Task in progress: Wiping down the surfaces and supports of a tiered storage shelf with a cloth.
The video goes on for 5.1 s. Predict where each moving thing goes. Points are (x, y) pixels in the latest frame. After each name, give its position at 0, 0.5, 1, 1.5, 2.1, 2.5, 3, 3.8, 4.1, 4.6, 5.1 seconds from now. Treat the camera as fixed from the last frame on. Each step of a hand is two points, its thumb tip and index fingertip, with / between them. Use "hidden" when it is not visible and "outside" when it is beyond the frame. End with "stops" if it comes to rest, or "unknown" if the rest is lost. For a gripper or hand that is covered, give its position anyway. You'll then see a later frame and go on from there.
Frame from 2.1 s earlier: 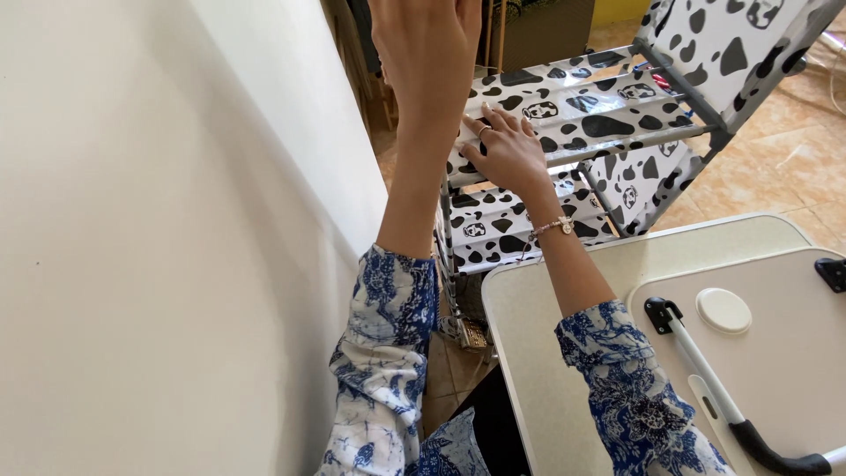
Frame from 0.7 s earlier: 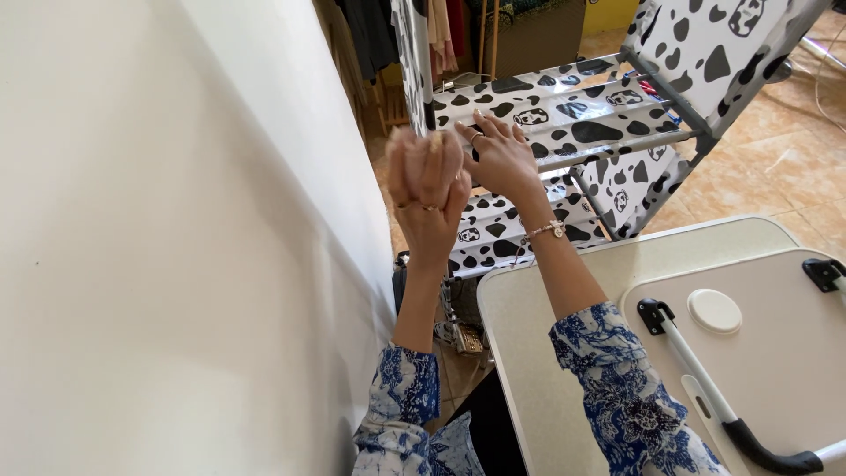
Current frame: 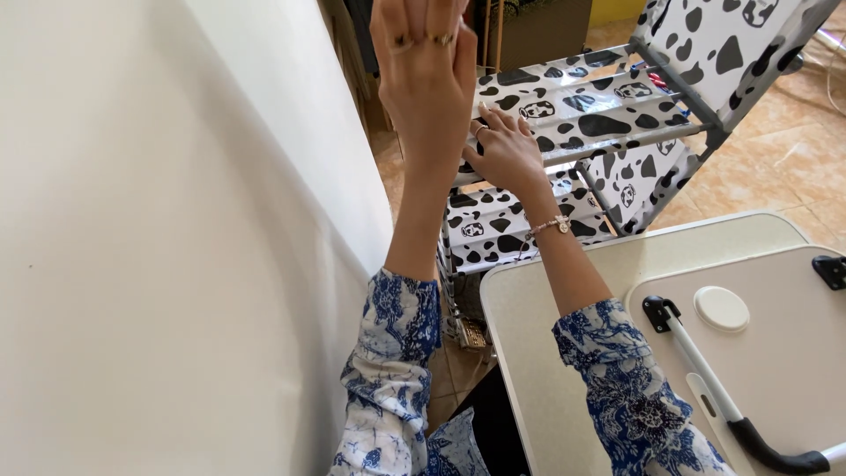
pink cloth: (418, 13) (431, 103) (431, 159) outside (433, 109) (438, 171) (422, 38) (434, 135) (437, 161) (420, 32) hidden
left hand: (461, 23)/outside (463, 124)/(455, 93) (464, 166)/(437, 138) (465, 8)/outside (464, 124)/(458, 92) (467, 175)/(460, 152) (462, 64)/(451, 22) (464, 148)/(457, 119) (469, 170)/(461, 144) (461, 56)/(449, 24) (463, 15)/(450, 3)

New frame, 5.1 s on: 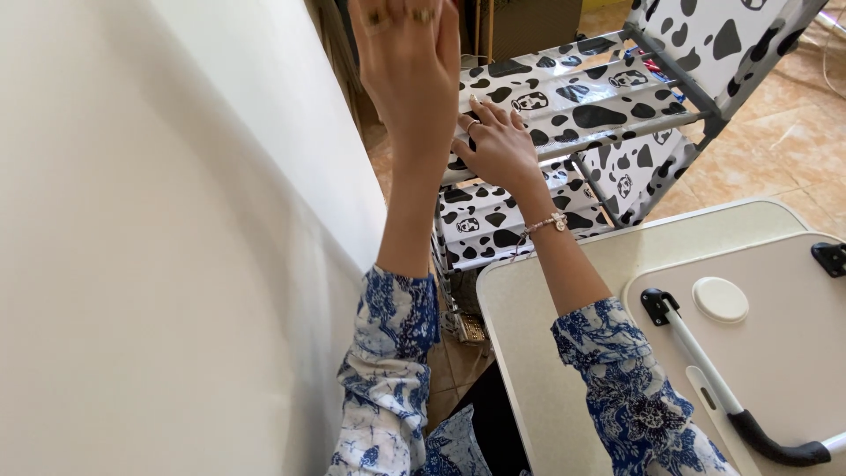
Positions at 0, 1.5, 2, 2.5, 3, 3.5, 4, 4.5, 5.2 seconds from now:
pink cloth: hidden (515, 183) (544, 227) (546, 222) (574, 184) (528, 214) (521, 215) (514, 218) (542, 222)
left hand: (448, 4)/outside (538, 199)/(517, 159) (531, 218)/(503, 202) (533, 218)/(530, 211) (531, 247)/(506, 235) (541, 251)/(505, 228) (540, 249)/(503, 227) (530, 247)/(499, 232) (529, 249)/(495, 228)
right hand: (450, 143)/(459, 113) (561, 174)/(550, 155) (570, 209)/(562, 200) (552, 240)/(564, 203) (575, 205)/(580, 183) (541, 228)/(532, 211) (523, 225)/(527, 222) (522, 227)/(525, 225) (550, 220)/(561, 220)

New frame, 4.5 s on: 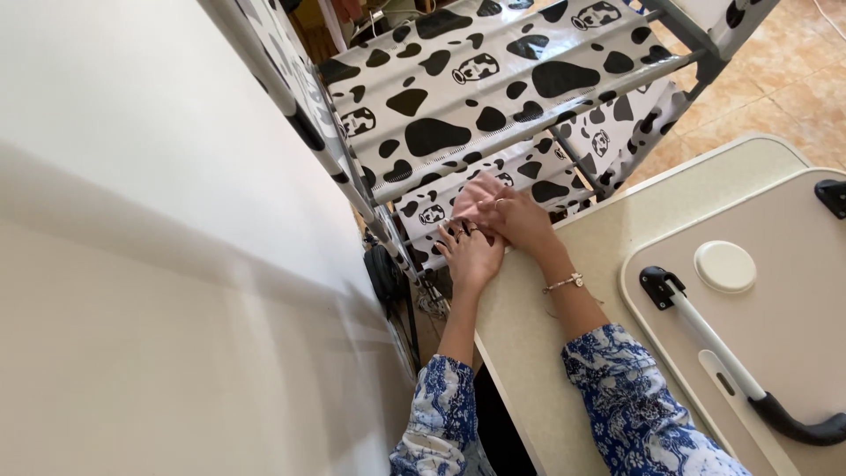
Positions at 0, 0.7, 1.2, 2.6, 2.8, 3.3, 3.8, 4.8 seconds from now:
pink cloth: (477, 201) (509, 197) (491, 198) (520, 192) (534, 186) (511, 195) (502, 196) (538, 183)
right hand: (488, 211)/(491, 205) (517, 194)/(530, 191) (502, 213)/(496, 192) (516, 210)/(525, 197) (533, 199)/(544, 183) (506, 215)/(513, 207) (496, 220)/(503, 206) (542, 195)/(551, 196)

